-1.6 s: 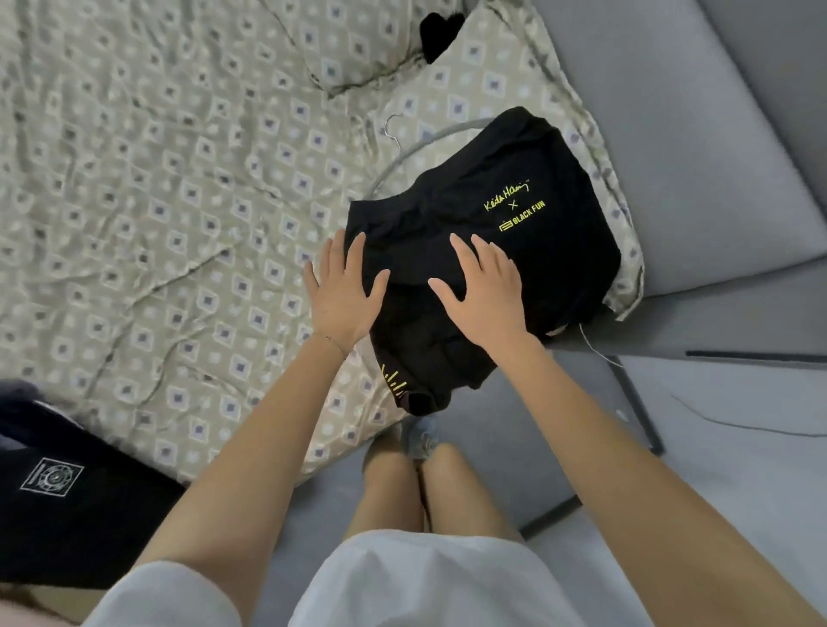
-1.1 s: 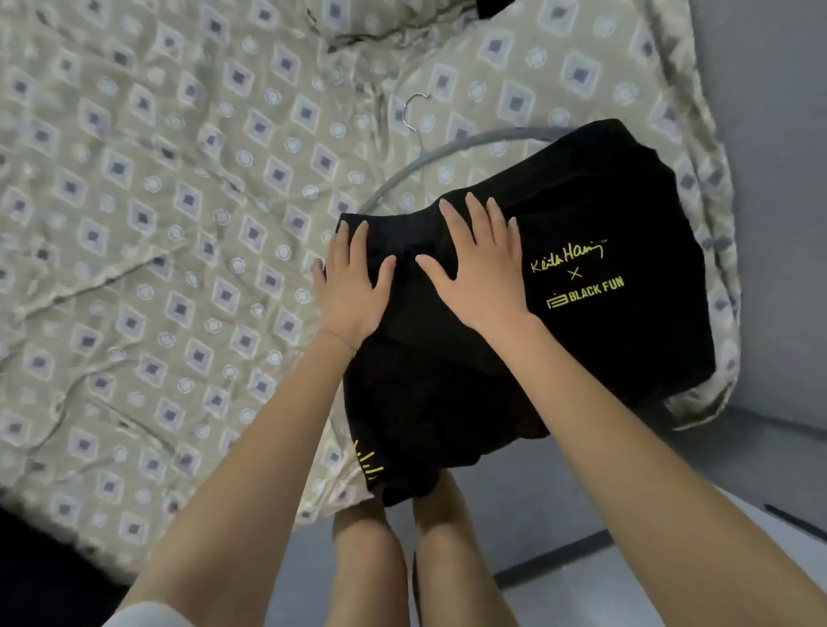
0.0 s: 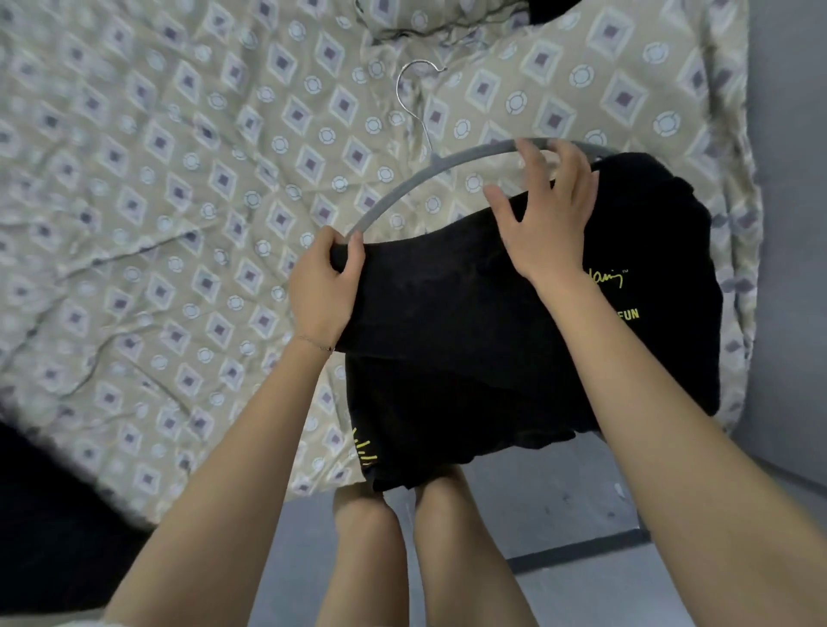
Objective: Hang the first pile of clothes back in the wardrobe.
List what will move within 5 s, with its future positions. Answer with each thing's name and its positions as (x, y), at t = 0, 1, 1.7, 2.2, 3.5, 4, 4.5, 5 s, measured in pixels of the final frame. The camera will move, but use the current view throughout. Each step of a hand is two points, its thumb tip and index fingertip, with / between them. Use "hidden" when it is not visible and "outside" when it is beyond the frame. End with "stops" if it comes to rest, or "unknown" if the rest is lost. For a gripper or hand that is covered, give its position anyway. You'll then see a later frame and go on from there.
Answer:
black shorts on a grey hanger: (510, 317) (331, 469) (373, 486) outside outside outside outside outside
left hand: (353, 234)/(345, 264) (106, 524)/(68, 524) outside outside outside outside outside outside
right hand: (492, 183)/(521, 145) (479, 531)/(509, 489) outside outside outside outside outside outside

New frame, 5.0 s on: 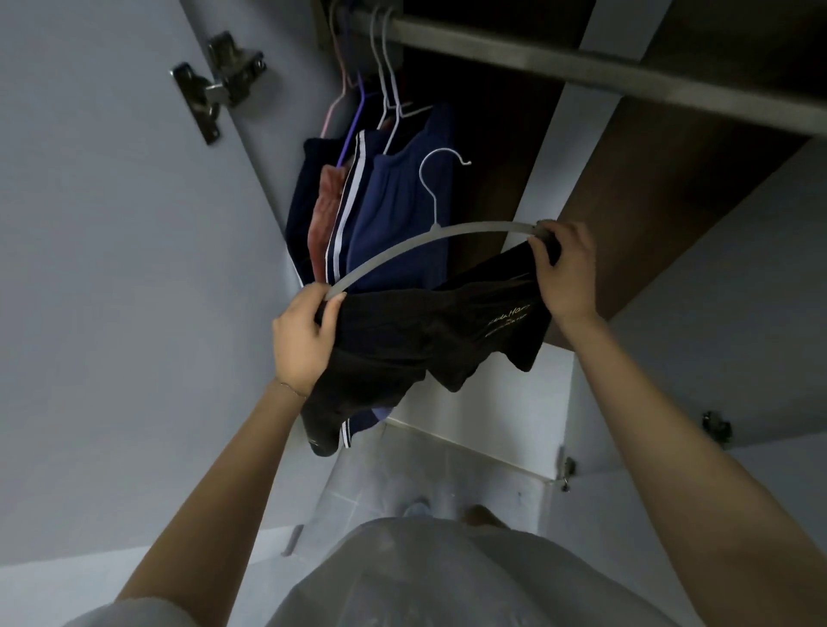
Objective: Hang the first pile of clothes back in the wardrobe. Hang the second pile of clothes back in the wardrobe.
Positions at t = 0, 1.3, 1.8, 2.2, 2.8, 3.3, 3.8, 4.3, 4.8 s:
black shorts on a grey hanger: (426, 330) (420, 232) (417, 233) (415, 230) (377, 261) stops
left hand: (334, 291)/(336, 302) (360, 172)/(358, 179) (352, 182)/(347, 179) (391, 209)/(361, 171) (459, 286)/(450, 238) (503, 315)/(507, 273) (548, 511)/(578, 467) outside outside
right hand: (534, 239)/(536, 227) (492, 223)/(500, 190) (476, 238)/(482, 204) (468, 249)/(480, 206) (489, 279)/(506, 232) (527, 340)/(566, 313) (568, 579)/(640, 588) outside outside

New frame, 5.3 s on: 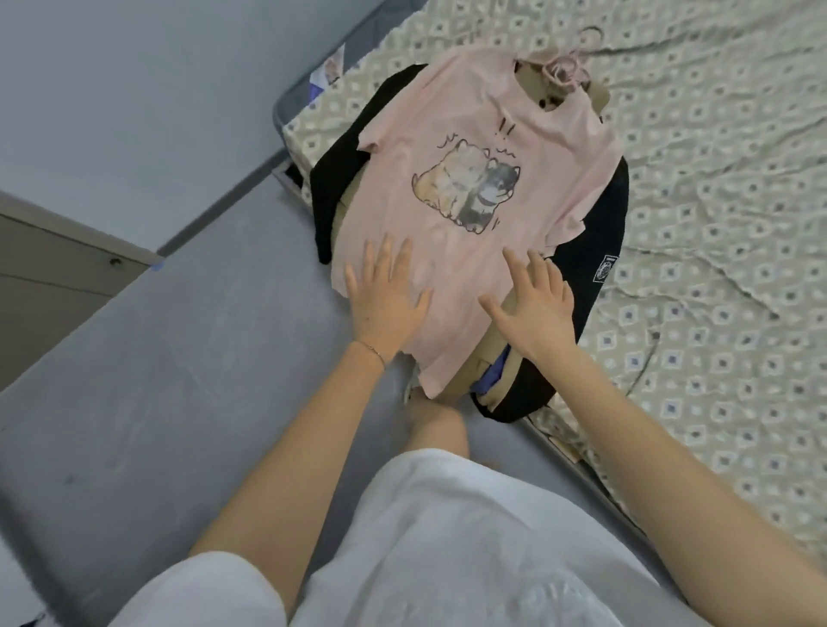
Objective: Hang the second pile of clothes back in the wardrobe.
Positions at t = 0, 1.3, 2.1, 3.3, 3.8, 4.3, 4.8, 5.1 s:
pink T-shirt on a pink hanger: (468, 200) (468, 209) (458, 235) (314, 576) outside outside outside outside
left hand: (425, 282)/(403, 237) (501, 68)/(505, 41) (444, 127)/(429, 138) outside outside outside outside outside
right hand: (484, 291)/(511, 246) (555, 132)/(590, 110) (555, 148)/(558, 167) (239, 584)/(256, 567) outside outside outside outside

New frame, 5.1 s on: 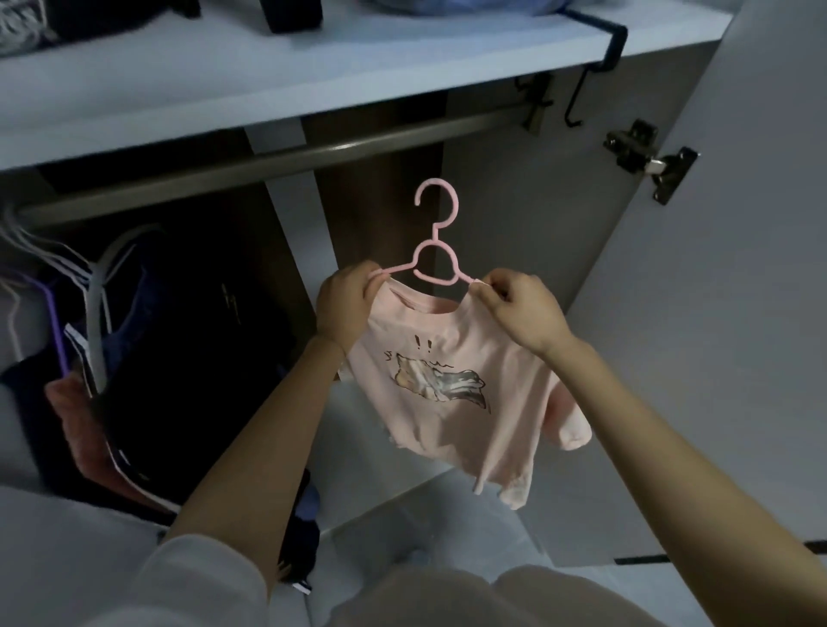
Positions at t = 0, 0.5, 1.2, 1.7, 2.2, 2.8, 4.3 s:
pink T-shirt on a pink hanger: (446, 381) (433, 328) (450, 298) (480, 294) (492, 279) (483, 261) (483, 261)
left hand: (380, 274)/(380, 278) (373, 246)/(362, 222) (370, 255)/(352, 229) (378, 257)/(362, 231) (383, 258)/(369, 229) (457, 311)/(451, 279) outside
right hand: (476, 283)/(490, 305) (464, 216)/(475, 240) (475, 200)/(474, 218) (510, 191)/(513, 205) (530, 191)/(532, 201) (504, 312)/(529, 279) outside

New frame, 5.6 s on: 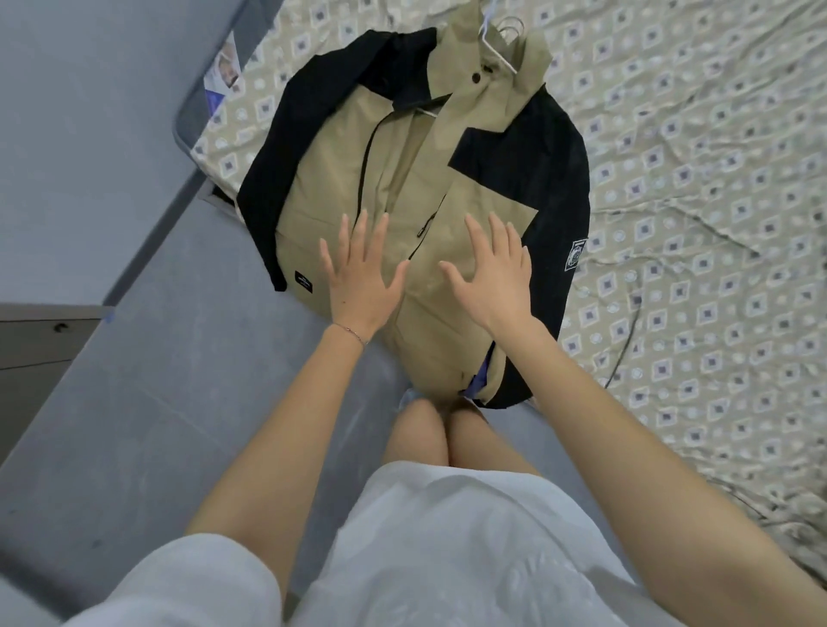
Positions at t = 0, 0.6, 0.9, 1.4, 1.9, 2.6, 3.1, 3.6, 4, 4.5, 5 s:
khaki and black jacket on a hanger: (420, 213) (420, 213) (420, 213) (431, 209) (423, 216) (401, 308) (338, 465) outside outside outside outside
left hand: (403, 259)/(380, 216) (419, 149)/(407, 112) (420, 111)/(411, 75) (423, 56)/(424, 28) (407, 70)/(397, 69) (291, 295)/(282, 296) (214, 591)/outside outside outside outside outside
right hand: (447, 258)/(473, 213) (471, 153)/(503, 120) (481, 118)/(517, 82) (496, 110)/(543, 77) (487, 105)/(510, 111) (382, 238)/(436, 247) (259, 500)/(307, 461) outside outside outside outside

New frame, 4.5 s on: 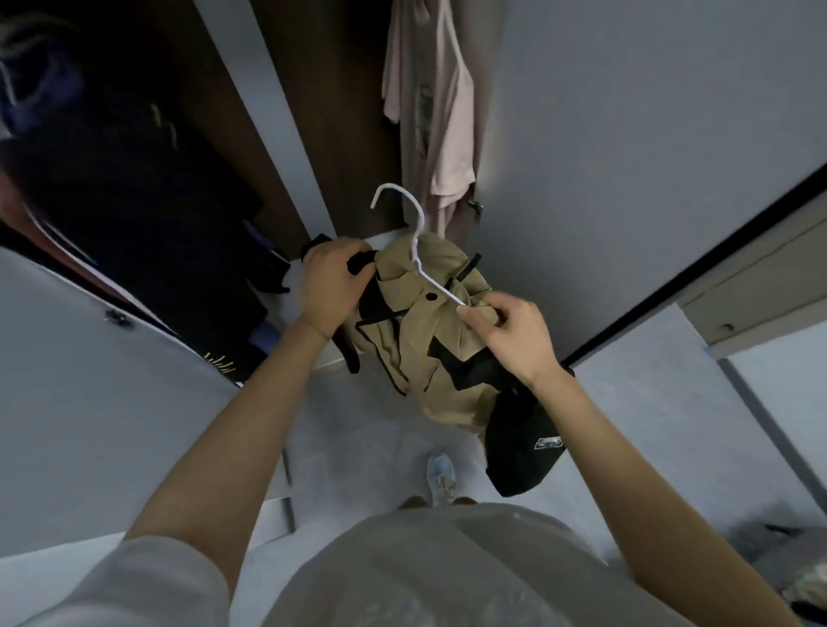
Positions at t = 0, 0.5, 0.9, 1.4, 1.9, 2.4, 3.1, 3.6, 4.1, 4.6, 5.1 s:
khaki and black jacket on a hanger: (433, 343) (385, 289) (346, 240) (347, 176) (345, 143) (369, 159) (433, 144) (435, 148) (425, 131) stops
left hand: (371, 260)/(368, 259) (305, 186)/(304, 172) (261, 129)/(262, 124) (251, 53)/(246, 23) (259, 42)/(248, 13) (277, 56)/(268, 32) (306, 61)/(301, 36) (337, 88)/(336, 66) (409, 164)/(411, 132) (472, 337)/(482, 299) (571, 497)/(595, 461)
right hand: (461, 310)/(485, 333) (374, 221)/(405, 236) (326, 149)/(350, 168) (314, 53)/(341, 80) (314, 13)/(326, 35) (346, 30)/(355, 51) (449, 3)/(460, 16) (441, 55)/(461, 32) (445, 201)/(472, 162) (505, 394)/(548, 373) (638, 593)/(699, 601)

